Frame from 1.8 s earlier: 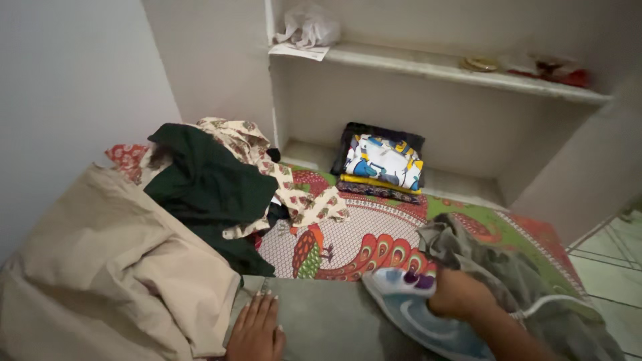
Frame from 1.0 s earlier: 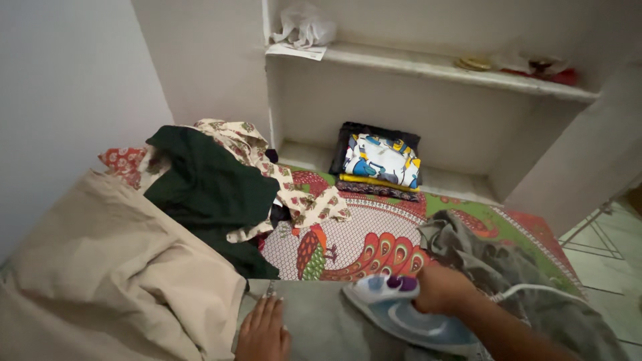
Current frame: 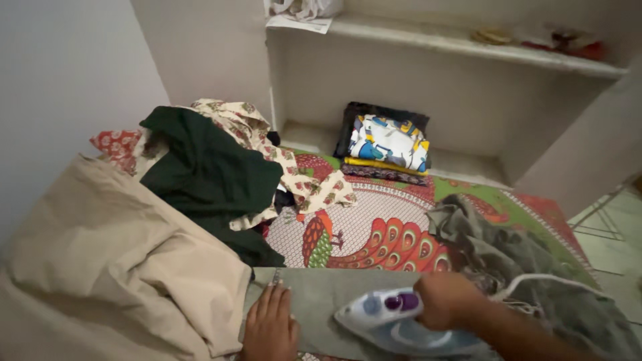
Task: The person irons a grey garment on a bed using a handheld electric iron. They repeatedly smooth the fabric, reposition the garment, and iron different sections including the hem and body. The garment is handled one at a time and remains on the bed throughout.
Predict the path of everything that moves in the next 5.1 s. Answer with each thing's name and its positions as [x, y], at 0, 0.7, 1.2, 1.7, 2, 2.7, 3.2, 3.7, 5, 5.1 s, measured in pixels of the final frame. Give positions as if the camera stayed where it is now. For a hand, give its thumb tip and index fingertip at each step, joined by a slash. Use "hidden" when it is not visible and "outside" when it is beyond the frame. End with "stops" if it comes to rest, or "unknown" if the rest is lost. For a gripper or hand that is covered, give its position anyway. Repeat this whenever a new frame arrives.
blue and white electric iron: [403, 322] [402, 289] [398, 300] [388, 340] [364, 311] [350, 341] [403, 304] [411, 243] [428, 193] [428, 193]
grey embroidered garment: [487, 283] [487, 283] [487, 283] [487, 283] [487, 283] [487, 283] [487, 283] [487, 283] [511, 272] [514, 277]
left hand: [291, 320]/[286, 290] [290, 319]/[284, 289] [291, 322]/[284, 290] [276, 345]/[268, 313] [269, 338]/[260, 307] [263, 338]/[258, 308] [289, 337]/[289, 302] [283, 330]/[286, 302] [297, 302]/[298, 264] [297, 297]/[299, 263]
right hand: [419, 316]/[428, 305] [415, 283]/[424, 271] [413, 291]/[418, 281] [404, 335]/[410, 320] [379, 299]/[384, 286] [375, 334]/[378, 321] [415, 298]/[422, 286] [424, 237]/[430, 235] [451, 285]/[444, 259] [464, 297]/[453, 268]

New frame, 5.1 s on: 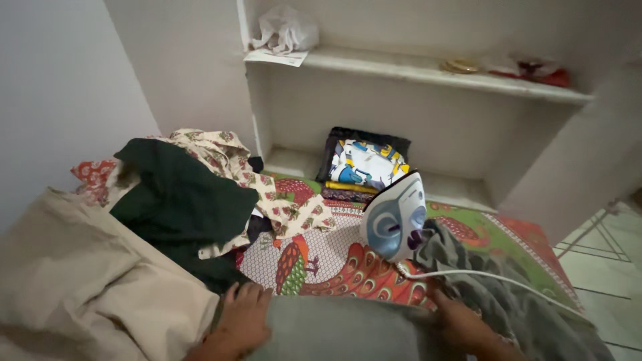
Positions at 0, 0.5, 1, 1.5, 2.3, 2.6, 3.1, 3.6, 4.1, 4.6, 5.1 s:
blue and white electric iron: [394, 218] [394, 218] [394, 218] [394, 218] [394, 218] [394, 218] [395, 216] [359, 277] outside outside outside
grey embroidered garment: [461, 306] [474, 302] outside [455, 343] [438, 324] [421, 322] [403, 323] [403, 323] [403, 323] [428, 340] outside
left hand: [263, 326]/[268, 291] [280, 263]/[282, 251] outside/[257, 359] [265, 317]/[250, 308] [330, 358]/[332, 324] [269, 330]/[269, 299] [269, 330]/[271, 299] [267, 335]/[269, 303] [232, 352]/[223, 330] [234, 347]/[230, 345] [231, 348]/[221, 352]
right hand: [438, 325]/[428, 294] [505, 274]/[498, 260] unknown

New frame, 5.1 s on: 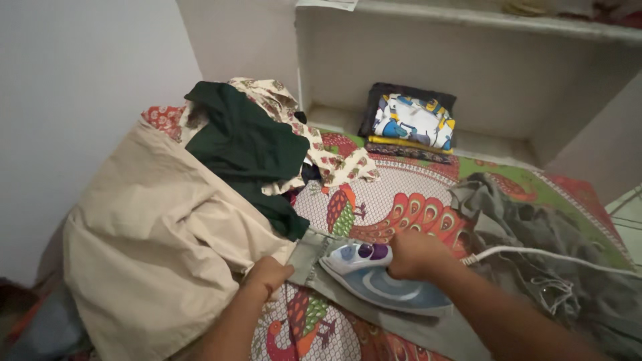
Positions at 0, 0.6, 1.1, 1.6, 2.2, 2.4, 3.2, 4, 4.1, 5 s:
blue and white electric iron: [383, 277] [369, 279] [351, 263] [346, 262] [351, 261] [351, 255] [443, 281] [437, 305] [438, 283] [388, 251]
grey embroidered garment: [492, 276] [483, 268] [470, 259] [472, 255] [467, 254] [464, 254] [486, 243] stops
left hand: [291, 269]/[281, 274] [288, 265]/[284, 274] [279, 259]/[279, 268] [277, 264]/[279, 271] [276, 260]/[277, 266] [277, 260]/[276, 265] [340, 268]/[337, 241] [328, 265]/[329, 241] [326, 262]/[326, 239] [314, 254]/[313, 233]
right hand: [396, 270]/[401, 260] [382, 267]/[387, 257] [362, 256]/[368, 246] [355, 255]/[355, 242] [362, 255]/[369, 246] [363, 247]/[370, 239] [453, 277]/[460, 264] [454, 304]/[459, 287] [452, 282]/[459, 270] [397, 244]/[407, 236]

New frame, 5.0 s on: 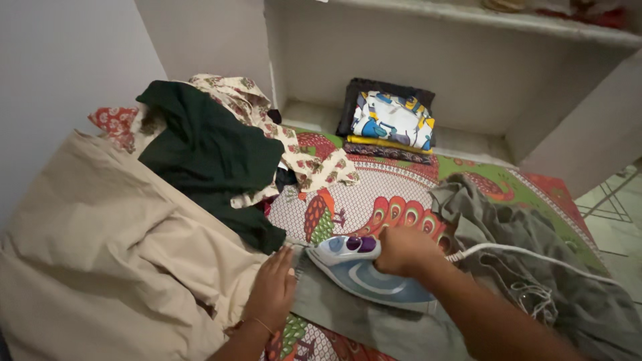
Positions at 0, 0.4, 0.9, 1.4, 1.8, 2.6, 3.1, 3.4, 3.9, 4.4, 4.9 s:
blue and white electric iron: [371, 271] [394, 232] [400, 143] [401, 158] stops
grey embroidered garment: [476, 276] [476, 276] [476, 276] [476, 276] [510, 283] [489, 294] [466, 281] [474, 282] [446, 286] [397, 310] [364, 307]
left hand: [291, 273]/[290, 249] [292, 274]/[290, 251] [294, 276]/[293, 252] [295, 274]/[293, 253] [336, 280]/[330, 245] [350, 255]/[343, 226] [350, 252]/[350, 245] [326, 209]/[323, 209] [326, 220]/[317, 212] [348, 271]/[361, 266] [370, 288]/[380, 262]
right hand: [380, 261]/[389, 251] [404, 226]/[413, 222] [403, 171]/[413, 161] [396, 219]/[412, 205] [419, 276]/[420, 265] [449, 308]/[453, 276] [427, 344]/[433, 298] [428, 318]/[439, 287] [417, 281]/[412, 264] [398, 288]/[392, 275] [418, 276]/[424, 253]

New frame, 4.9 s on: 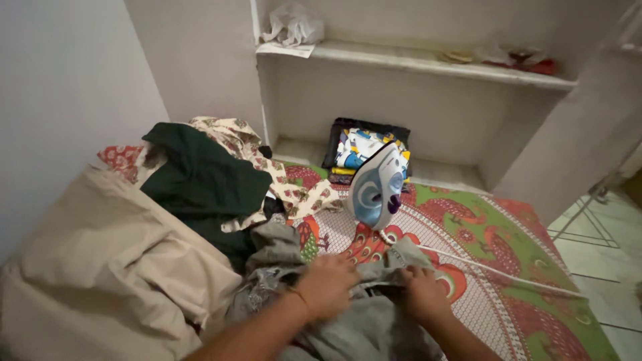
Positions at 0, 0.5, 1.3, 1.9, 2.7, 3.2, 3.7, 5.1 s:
blue and white electric iron: [377, 188] [377, 188] [377, 188] [377, 188] [377, 188] [377, 188] [379, 176] [408, 297]
grey embroidered garment: [336, 316] [308, 303] [305, 294] [320, 282] [323, 283] [311, 283] stops
left hand: [346, 303]/[356, 279] [340, 329]/[338, 328] [335, 298]/[332, 294] [339, 240]/[336, 236] [366, 286]/[365, 262] [344, 265]/[339, 240] [344, 264]/[339, 240] [322, 321]/[311, 259]
right hand: [394, 293]/[398, 270] [409, 309]/[409, 282] [473, 327]/[488, 328] [502, 303]/[506, 307] [408, 297]/[420, 274] [421, 260]/[440, 239] [382, 200]/[387, 192] [419, 290]/[422, 280]

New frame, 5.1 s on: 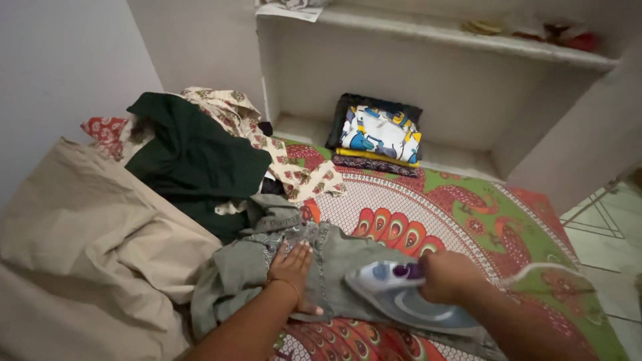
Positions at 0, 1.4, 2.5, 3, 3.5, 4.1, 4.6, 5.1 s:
blue and white electric iron: [411, 296] [400, 287] [415, 324] [411, 314] [404, 305] [396, 299] [388, 271] [380, 247]
left hand: [319, 315]/[309, 249] [321, 316]/[308, 245] [319, 308]/[308, 274] [319, 314]/[309, 280] stops
right hand: [424, 288]/[427, 277] [415, 278]/[416, 268] [433, 316]/[432, 303] [427, 308]/[431, 297] [418, 299]/[424, 287] [412, 289]/[417, 278] [398, 260]/[406, 251] [390, 237]/[396, 229]

